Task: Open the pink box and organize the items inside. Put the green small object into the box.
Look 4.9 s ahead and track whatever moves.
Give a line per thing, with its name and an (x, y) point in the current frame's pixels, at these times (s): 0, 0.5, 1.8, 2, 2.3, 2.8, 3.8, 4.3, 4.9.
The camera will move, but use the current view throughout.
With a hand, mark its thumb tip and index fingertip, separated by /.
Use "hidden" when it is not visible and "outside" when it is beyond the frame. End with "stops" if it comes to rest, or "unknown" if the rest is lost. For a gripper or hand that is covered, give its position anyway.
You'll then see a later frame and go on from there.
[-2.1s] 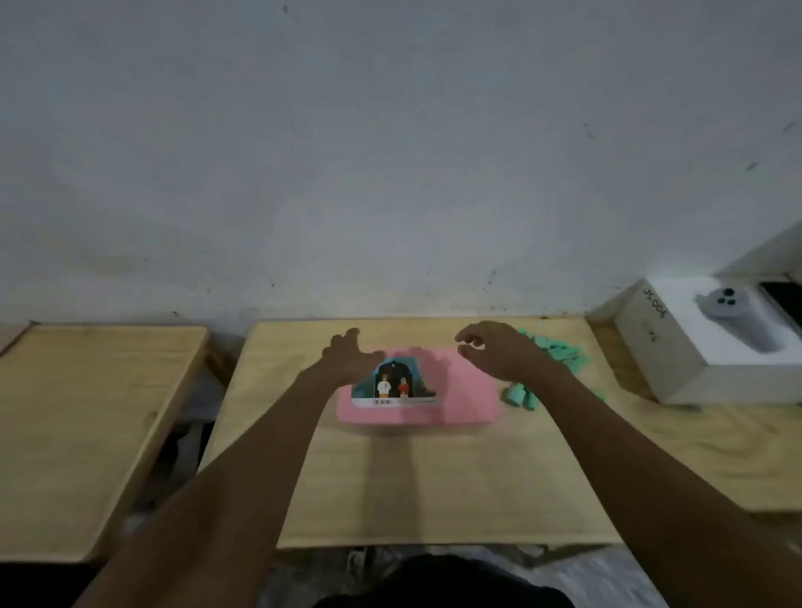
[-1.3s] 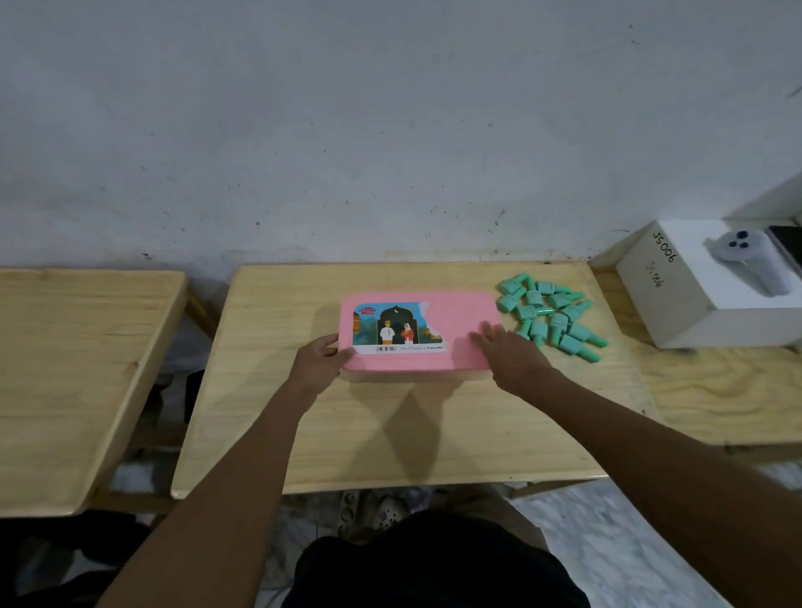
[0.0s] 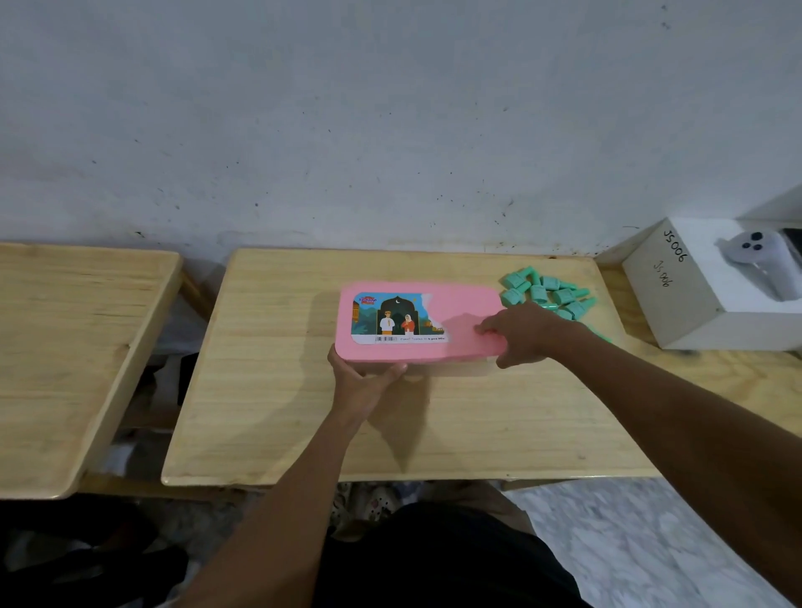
pink lid with picture label: (421, 322) (421, 319) (310, 354) (294, 359) stops
long gold cosmetic carton: hidden hidden (446, 318) (446, 318) (446, 318) (445, 317) (409, 340) (399, 341) (389, 343)
long gold cosmetic carton: hidden hidden hidden (425, 330) (425, 330) (425, 330) (397, 336) stops
long gold and red cosmetic carton: hidden hidden hidden (412, 337) (412, 337) (412, 337) (387, 336) stops
long gold cosmetic carton: hidden hidden hidden (400, 334) (400, 334) (400, 334) (378, 335) stops
right hand: (495, 360)/(473, 320) (503, 339)/(476, 314) (374, 351)/(373, 322) (395, 368)/(387, 359) (445, 337)/(446, 323) (463, 324)/(461, 302) (405, 326)/(413, 314) (502, 346)/(505, 332) (549, 343)/(547, 353)

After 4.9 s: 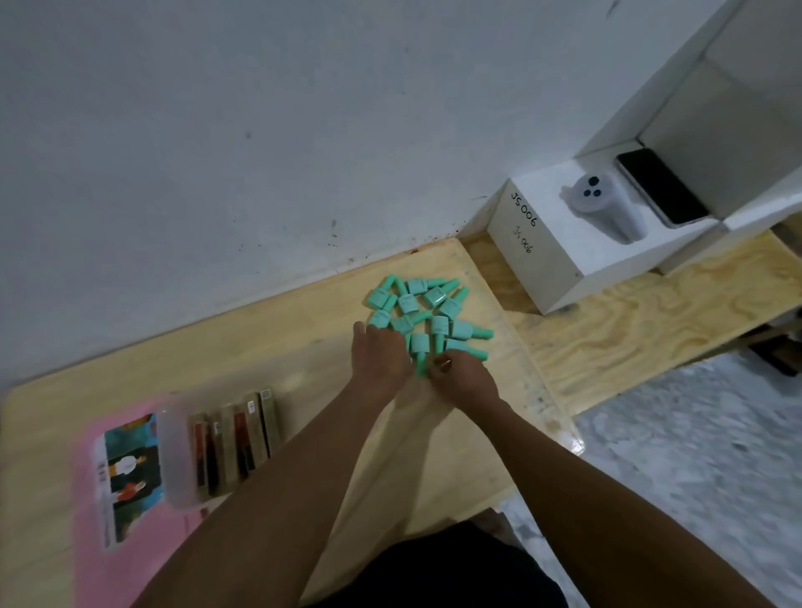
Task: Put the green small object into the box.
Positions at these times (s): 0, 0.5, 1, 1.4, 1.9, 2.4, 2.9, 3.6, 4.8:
small green bottle: hidden hidden (351, 347) (319, 359) stops
small green bottle: (420, 350) (423, 345) (428, 354) (371, 352) (337, 349) (342, 356) stops
left hand: (401, 346)/(392, 354) (409, 328)/(407, 341) (359, 317)/(360, 323) (314, 339)/(312, 337) (313, 355)/(310, 349) (318, 357)/(317, 349) (321, 357)/(317, 347) (316, 357)/(312, 345) (437, 351)/(444, 331)
right hand: (430, 364)/(433, 371) (410, 358)/(422, 366) (443, 352)/(441, 366) (376, 332)/(386, 336) (332, 349)/(342, 340) (342, 358)/(351, 347) (343, 353)/(350, 343) (352, 356)/(362, 346) (479, 352)/(475, 339)

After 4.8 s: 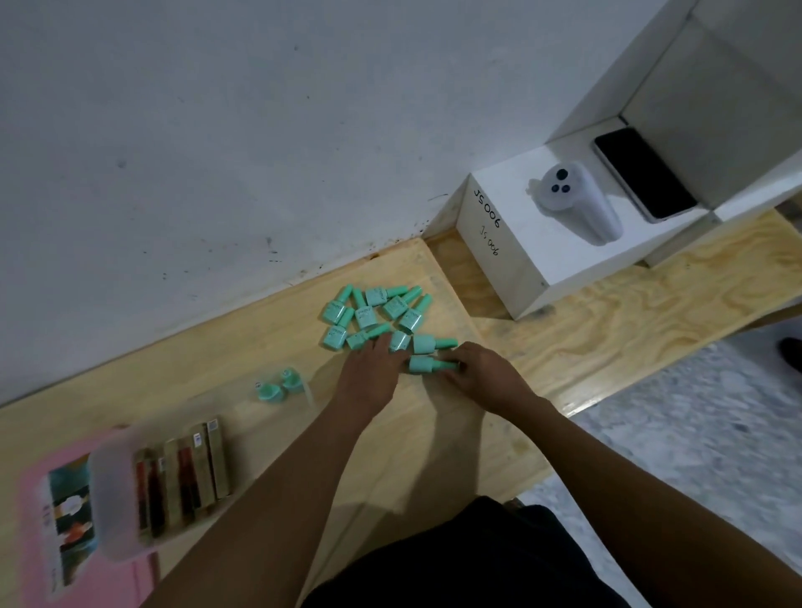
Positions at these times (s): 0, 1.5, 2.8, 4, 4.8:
small green bottle: (400, 342) (241, 416) (271, 399) stops
small green bottle: (430, 365) (278, 399) (294, 394) stops
small green bottle: (366, 336) (366, 336) (366, 336) (378, 336) (246, 397)
small green bottle: (431, 343) (431, 343) (431, 343) (430, 336) (300, 399)
left hand: (397, 368)/(405, 345) (237, 425)/(227, 415) (275, 407)/(266, 388) (385, 343)/(376, 333) (253, 391)/(244, 394)
right hand: (441, 369)/(439, 353) (272, 391)/(290, 381) (320, 387)/(323, 370) (449, 311)/(445, 337) (299, 380)/(324, 392)

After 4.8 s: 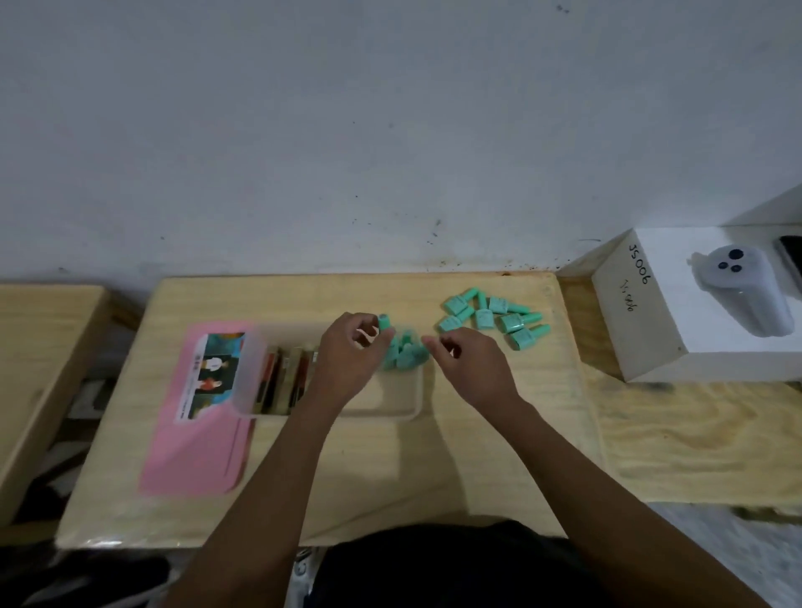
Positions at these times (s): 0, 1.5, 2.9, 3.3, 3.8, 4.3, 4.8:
small green bottle: (383, 330) (384, 360) hidden hidden hidden hidden hidden
small green bottle: (419, 352) (405, 367) hidden hidden hidden hidden hidden
small green bottle: (516, 321) (516, 321) hidden (528, 330) (479, 308) (369, 350) (375, 367)
small green bottle: (528, 336) (528, 336) (536, 338) (569, 328) (525, 328) (407, 370) (398, 372)
left hand: (391, 327)/(383, 327) (389, 363)/(382, 351) (532, 314)/(522, 311) (524, 328)/(521, 326) (477, 291)/(474, 305) (371, 333)/(367, 335) (382, 376)/(374, 371)
right hand: (427, 335)/(438, 357) (405, 354)/(414, 348) (544, 321)/(541, 342) (579, 326)/(574, 335) (536, 331)/(530, 329) (416, 368)/(420, 366) (402, 378)/(412, 370)

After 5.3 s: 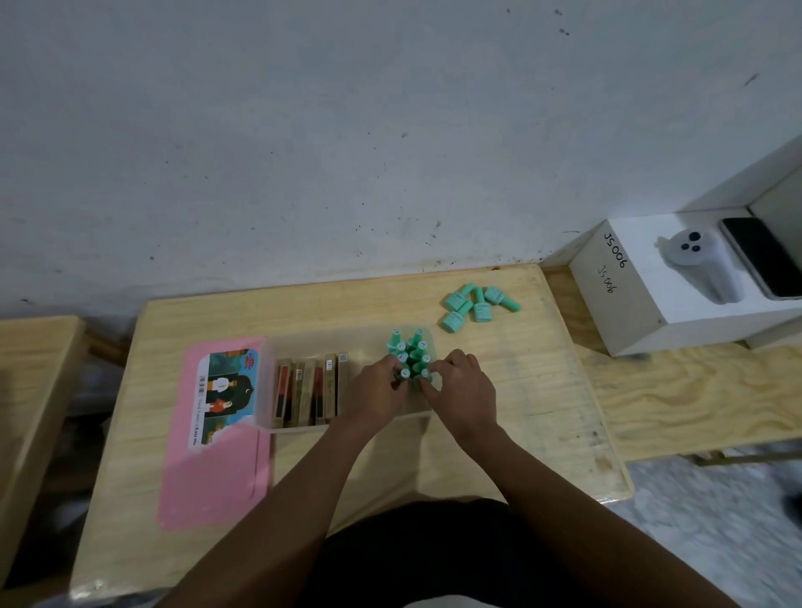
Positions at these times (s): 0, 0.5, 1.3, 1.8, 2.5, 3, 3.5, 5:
small green bottle: (456, 318) (456, 318) (462, 312) (478, 302) (426, 339) (400, 381) (405, 387) (406, 388)
small green bottle: (500, 298) (500, 298) (500, 296) (512, 299) (461, 343) (423, 386) (421, 391) (425, 385)
left hand: (407, 380)/(405, 373) (412, 366)/(401, 363) (465, 317)/(448, 313) (487, 295)/(478, 294) (429, 326)/(419, 330) (403, 386)/(395, 378) (408, 400)/(407, 402) (461, 284)/(457, 281)
right hand: (425, 375)/(432, 366) (466, 374)/(469, 363) (516, 304)/(522, 291) (525, 299)/(522, 300) (476, 328)/(474, 316) (429, 388)/(425, 378) (430, 385)/(430, 374) (522, 322)/(517, 324)

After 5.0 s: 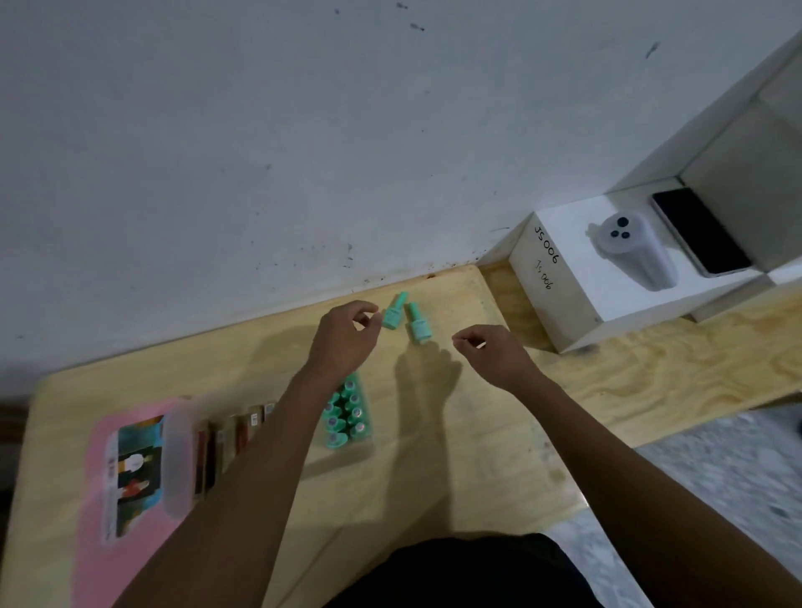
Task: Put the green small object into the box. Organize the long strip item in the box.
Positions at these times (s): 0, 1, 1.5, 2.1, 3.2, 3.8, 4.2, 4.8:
small green bottle: (395, 312) (384, 307) (352, 317) (307, 412) (333, 448) (342, 448) (336, 454) (335, 458)
small green bottle: (420, 325) (402, 322) (398, 326) (362, 423) (358, 441) (358, 444) (355, 451) (363, 451)
left hand: (379, 313)/(377, 308) (386, 292)/(380, 295) (355, 297)/(349, 309) (307, 393)/(302, 395) (346, 455)/(337, 459) (347, 452)/(338, 460) (341, 457)/(328, 477) (164, 468)/(163, 457)
right hand: (456, 340)/(453, 341) (401, 322)/(409, 323) (398, 316)/(396, 321) (362, 423)/(365, 412) (366, 441)/(375, 425) (360, 446)/(367, 434) (353, 435)/(358, 425) (241, 460)/(241, 456)

